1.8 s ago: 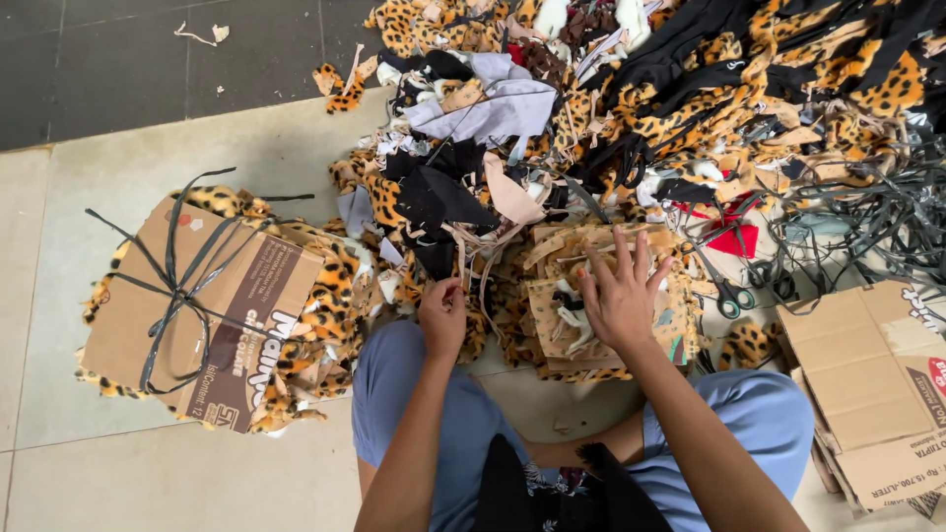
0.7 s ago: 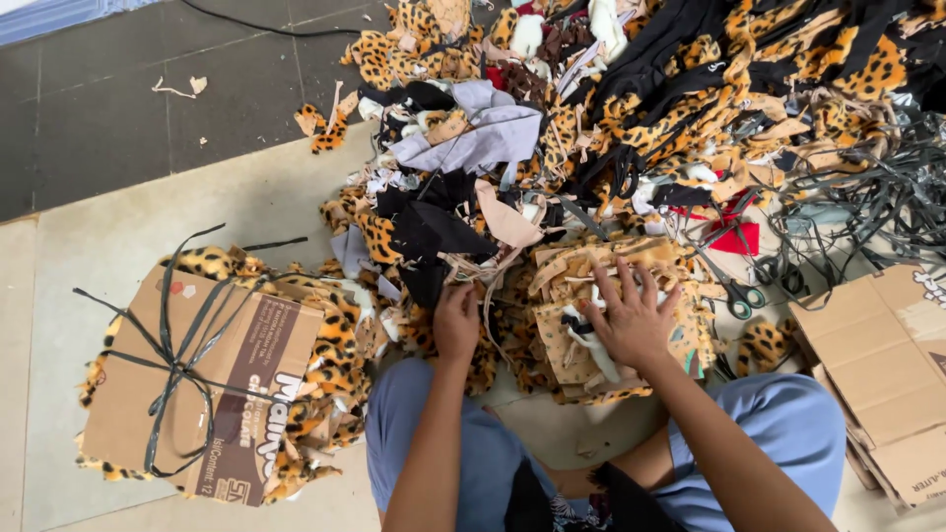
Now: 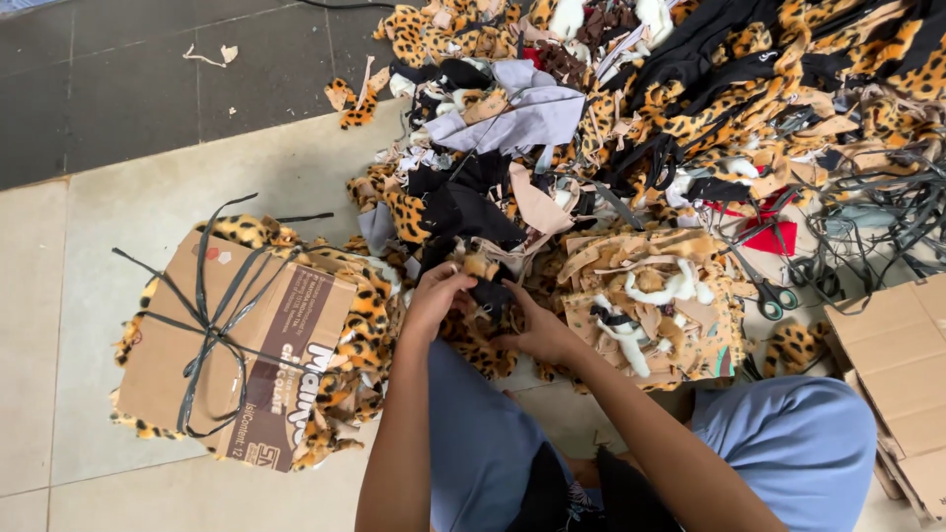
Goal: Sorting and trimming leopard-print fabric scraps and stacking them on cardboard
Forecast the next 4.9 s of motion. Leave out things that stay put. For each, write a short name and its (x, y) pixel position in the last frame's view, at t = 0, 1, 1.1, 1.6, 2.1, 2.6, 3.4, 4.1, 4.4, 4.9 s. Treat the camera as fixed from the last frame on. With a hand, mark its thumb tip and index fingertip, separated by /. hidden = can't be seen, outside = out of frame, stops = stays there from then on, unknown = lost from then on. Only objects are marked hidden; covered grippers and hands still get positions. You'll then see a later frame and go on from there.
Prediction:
leopard-print fabric strip: (480, 269) (551, 305) (584, 302) (652, 288) (645, 258) (637, 271) (622, 246) (617, 247) (641, 246) (641, 246)
left hand: (478, 280)/(469, 290) (544, 287)/(553, 312) (561, 290)/(548, 300) (628, 304)/(624, 295) (606, 260)/(597, 258) (586, 269)/(583, 257) (585, 253)/(590, 243) (603, 270)/(607, 270) (496, 309)/(496, 299) (494, 293)/(491, 281)
right hand: (494, 343)/(502, 281) (566, 312)/(550, 293) (605, 318)/(584, 301) (652, 303)/(656, 292) (690, 255)/(690, 251) (681, 274)/(679, 262) (669, 249)/(665, 237) (641, 282)/(647, 249) (571, 317)/(558, 301) (508, 303)/(528, 260)

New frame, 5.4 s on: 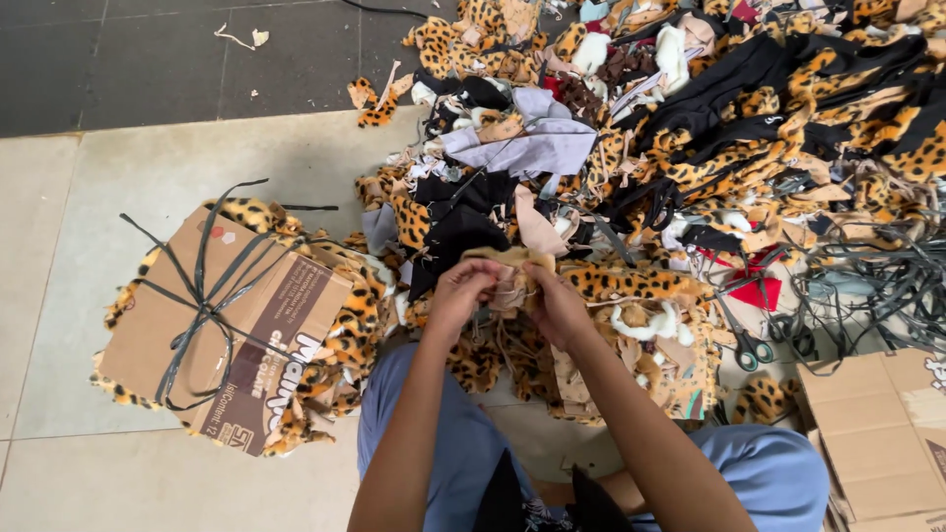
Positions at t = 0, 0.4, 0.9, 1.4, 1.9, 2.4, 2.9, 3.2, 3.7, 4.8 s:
orange-tan furry fabric scrap: (520, 266) (612, 309) (667, 331) (663, 342) (668, 327) (656, 336) (636, 333) (628, 336) (605, 340) (581, 336)
pale beige fabric piece: (504, 288) (569, 304) (629, 348) (613, 346) hidden hidden hidden hidden (571, 355) (556, 358)
left hand: (494, 276)/(500, 267) (593, 339)/(587, 287) (611, 329)/(620, 315) (653, 332)/(653, 336) (653, 320)/(651, 314) (619, 340)/(617, 340) (606, 335)/(603, 332) (607, 328)/(601, 326) (573, 341)/(576, 329) (570, 359)/(546, 327)
right hand: (523, 263)/(517, 270) (609, 289)/(598, 297) (679, 355)/(673, 344) (684, 346)/(689, 307) (690, 315)/(686, 330) (678, 323)/(679, 339) (673, 319)/(679, 329) (650, 333)/(656, 299) (609, 350)/(609, 319) (592, 342)/(591, 310)

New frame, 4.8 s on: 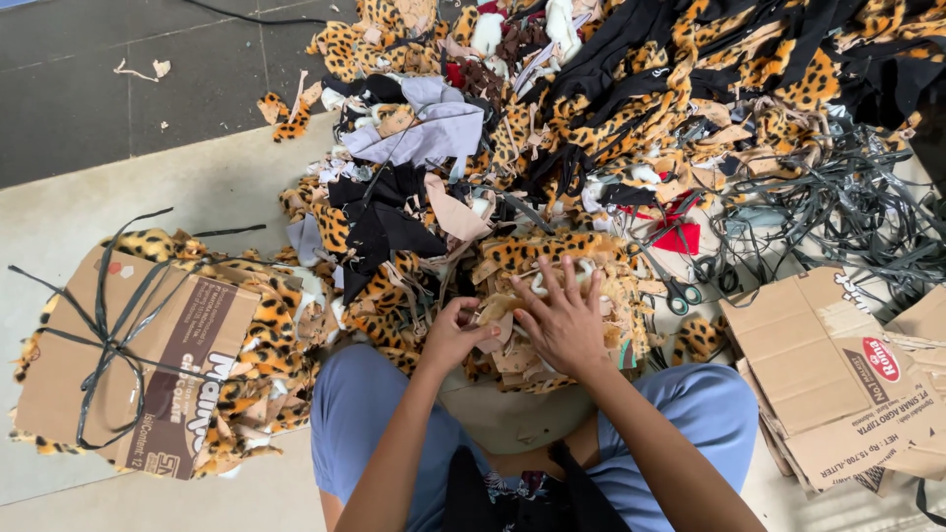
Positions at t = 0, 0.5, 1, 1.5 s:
pale beige fabric piece: (489, 331) (475, 320) (511, 287) (511, 282)
left hand: (499, 329)/(478, 303) (476, 312)/(488, 301) (516, 289)/(508, 267) (504, 323)/(509, 323)

